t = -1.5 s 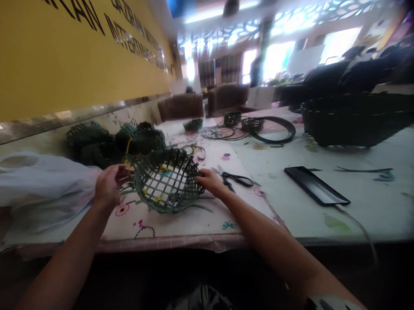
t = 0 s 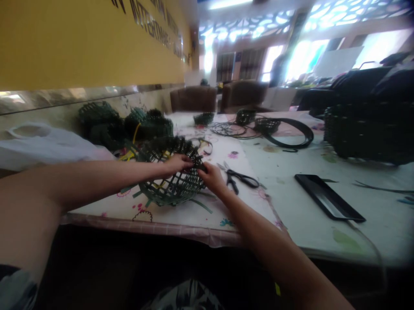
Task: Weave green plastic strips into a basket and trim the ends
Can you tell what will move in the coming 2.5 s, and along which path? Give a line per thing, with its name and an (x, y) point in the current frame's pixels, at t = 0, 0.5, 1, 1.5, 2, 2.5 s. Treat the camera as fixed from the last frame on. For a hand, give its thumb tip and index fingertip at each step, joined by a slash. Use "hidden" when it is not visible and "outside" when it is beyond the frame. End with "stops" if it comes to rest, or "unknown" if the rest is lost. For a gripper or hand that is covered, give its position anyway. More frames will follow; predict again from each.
dark green open-weave basket with loose strip ends: (169, 173) (169, 173) (167, 176) (165, 174) (158, 177) (153, 181)
left hand: (194, 166)/(194, 166) (194, 165)/(195, 165) (194, 162)/(193, 169) (192, 164)/(188, 168) (187, 164)/(184, 163) (183, 170)/(183, 165)
right hand: (200, 171)/(204, 173) (200, 172)/(204, 173) (198, 173)/(202, 174) (195, 168)/(198, 174) (193, 168)/(197, 177) (190, 172)/(187, 173)

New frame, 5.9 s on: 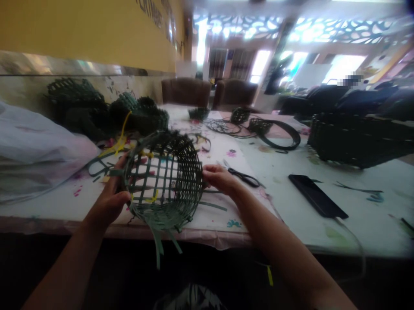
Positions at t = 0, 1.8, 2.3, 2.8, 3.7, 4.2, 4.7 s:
dark green open-weave basket with loose strip ends: (163, 181) (186, 151) (172, 150) (170, 150) (182, 158) stops
left hand: (130, 189)/(133, 157) (160, 162)/(151, 141) unknown
right hand: (202, 172)/(205, 176) (209, 162)/(210, 163) (204, 166)/(203, 169) (203, 165)/(202, 166) (204, 166)/(206, 168) (204, 168)/(204, 169) (205, 171)/(204, 171)

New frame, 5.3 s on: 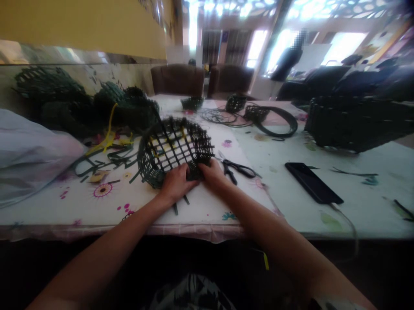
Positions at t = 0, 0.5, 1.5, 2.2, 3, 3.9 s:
right hand: (199, 165)/(198, 165) (199, 165)/(199, 166) (197, 173)/(201, 174) (196, 169)/(202, 176) (195, 170)/(202, 175) (199, 160)/(203, 168)

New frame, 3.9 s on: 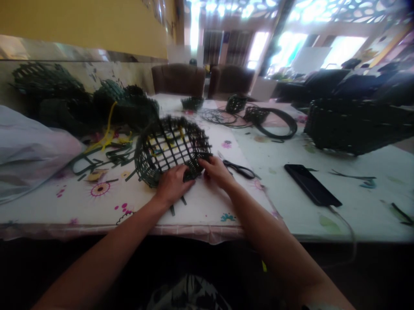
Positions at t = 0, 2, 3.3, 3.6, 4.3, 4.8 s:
dark green open-weave basket with loose strip ends: (172, 152) (186, 134) (207, 127) (203, 129) (194, 132) (196, 133)
left hand: (193, 181)/(189, 172) (193, 160)/(191, 173) (185, 157)/(185, 164) (181, 157)/(183, 165) (179, 163)/(176, 163) (177, 162)/(174, 165)

